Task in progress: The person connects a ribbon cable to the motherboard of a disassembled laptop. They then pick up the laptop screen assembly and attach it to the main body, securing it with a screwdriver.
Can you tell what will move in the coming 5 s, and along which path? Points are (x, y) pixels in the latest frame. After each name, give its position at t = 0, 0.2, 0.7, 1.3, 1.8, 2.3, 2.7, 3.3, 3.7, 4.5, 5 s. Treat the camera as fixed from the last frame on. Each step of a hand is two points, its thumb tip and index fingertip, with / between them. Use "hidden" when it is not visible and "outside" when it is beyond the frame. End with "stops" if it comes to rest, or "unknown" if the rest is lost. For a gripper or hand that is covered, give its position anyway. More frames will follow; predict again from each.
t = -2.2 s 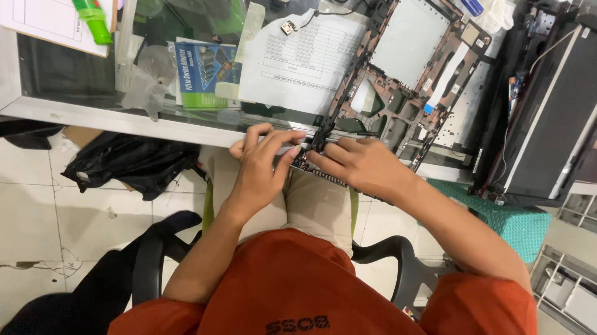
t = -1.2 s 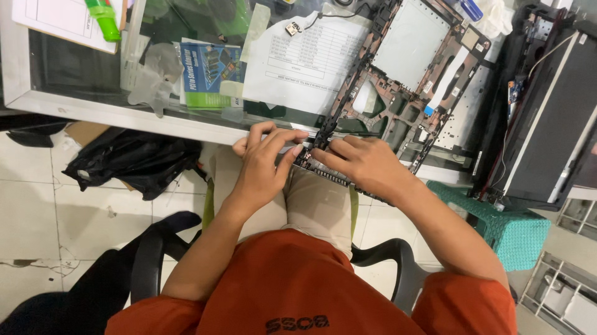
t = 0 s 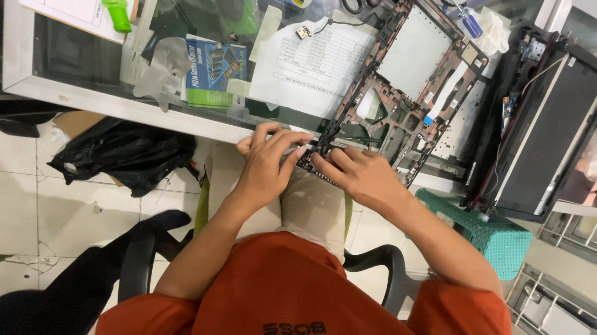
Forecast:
left hand: (302, 149)/(310, 137) (301, 148)/(310, 137) (311, 172)/(311, 158) (308, 172)/(311, 156) (308, 173)/(308, 151) (308, 172)/(308, 152) (308, 172)/(308, 152) (308, 171)/(308, 153) (308, 173)/(307, 154) (309, 178)/(306, 157) (310, 177)/(305, 159)
right hand: (330, 161)/(319, 160) (331, 157)/(319, 159) (338, 157)/(323, 159) (352, 155)/(332, 154) (326, 169)/(322, 161) (325, 167)/(319, 163) (325, 167)/(318, 163) (327, 169)/(324, 162) (329, 172)/(324, 165) (337, 172)/(316, 165) (330, 176)/(321, 167)

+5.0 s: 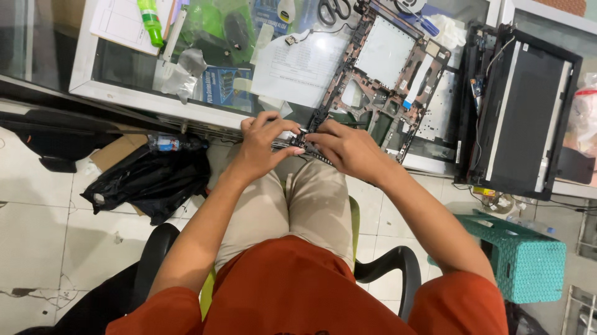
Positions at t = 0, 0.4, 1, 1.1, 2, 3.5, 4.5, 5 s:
left hand: (303, 151)/(297, 134) (301, 151)/(296, 134) (300, 153)/(297, 135) (300, 154)/(297, 136) (299, 154)/(295, 132) (242, 73)/(242, 104) unknown
right hand: (318, 144)/(311, 139) (309, 139)/(307, 137) (310, 142)/(311, 139) (309, 142)/(311, 139) (311, 96)/(309, 94) (341, 226)/(353, 204) (596, 141)/outside (581, 149)/(582, 131)

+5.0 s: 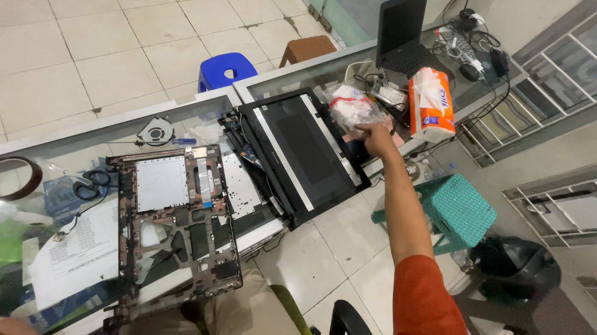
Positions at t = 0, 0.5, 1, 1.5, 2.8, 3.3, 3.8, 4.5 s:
black and copper laptop chassis frame: (175, 226) (175, 226) (175, 226) (175, 226) (175, 226) (167, 219) (165, 218) (172, 215)
small clear plastic scrap: hidden hidden (219, 310) outside outside hidden hidden hidden
right hand: (362, 136)/(352, 127) (368, 143)/(362, 124) (234, 301)/(240, 278) outside/(178, 315) outside/(92, 296) (97, 318)/(88, 284) (97, 315)/(77, 287) (97, 316)/(75, 255)

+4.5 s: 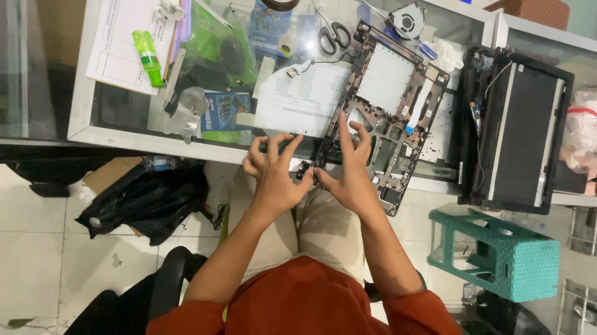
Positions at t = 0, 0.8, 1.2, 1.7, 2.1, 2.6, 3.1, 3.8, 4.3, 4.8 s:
small clear plastic scrap: hidden hidden hidden hidden hidden hidden hidden (351, 174) (357, 193) (364, 212)
left hand: (309, 173)/(302, 138) (308, 172)/(305, 136) (309, 173)/(305, 136) (307, 180)/(307, 159) (306, 180)/(306, 177) (304, 180)/(305, 177) (300, 178)/(309, 176) (302, 181)/(306, 169) (270, 172)/(274, 172) (307, 135)/(303, 132)
right hand: (315, 171)/(342, 112) (320, 168)/(347, 110) (318, 167)/(344, 110) (315, 171)/(342, 120) (321, 164)/(353, 122) (329, 195)/(352, 170) (324, 207)/(336, 178) (353, 171)/(365, 169) (343, 213)/(328, 236) (364, 213)/(361, 213)

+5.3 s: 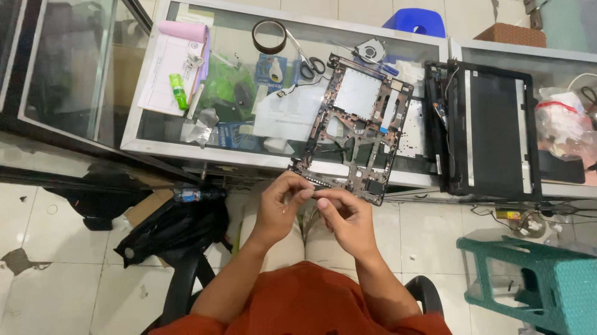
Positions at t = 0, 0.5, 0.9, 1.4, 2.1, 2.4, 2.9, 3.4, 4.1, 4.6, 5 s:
small clear plastic scrap: (314, 195) (310, 209) (302, 206) (302, 201) hidden hidden hidden hidden hidden hidden hidden
left hand: (312, 190)/(312, 187) (307, 208)/(309, 206) (297, 204)/(300, 201) (296, 200)/(303, 202) (292, 187)/(282, 167) (297, 178)/(283, 145) (297, 177)/(284, 148) (295, 175)/(289, 154) (294, 173)/(287, 160) stops
right hand: (320, 199)/(314, 193) (316, 211)/(312, 209) (307, 210)/(302, 205) (306, 200)/(303, 196) (303, 178)/(303, 176) (300, 164)/(298, 162) (298, 165)/(296, 164) (303, 170)/(297, 164) (308, 179)/(299, 167) (301, 174)/(297, 164) (306, 170)/(300, 165)

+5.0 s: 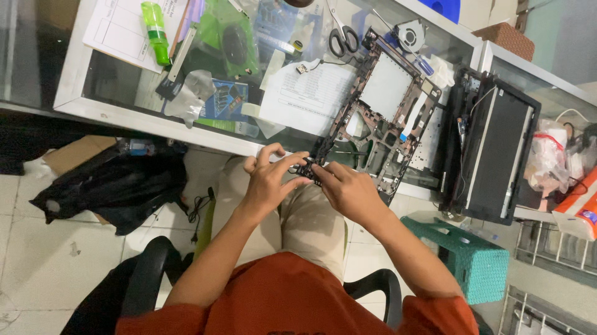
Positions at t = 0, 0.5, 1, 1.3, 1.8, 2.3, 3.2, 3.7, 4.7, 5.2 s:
right hand: (323, 179)/(315, 170) (323, 178)/(315, 169) (323, 173)/(319, 169) (332, 169)/(320, 167) (336, 169)/(321, 167) (335, 164)/(320, 167) (341, 157)/(320, 169) (357, 144)/(339, 142) (406, 149)/(414, 142) (297, 48)/(309, 34)

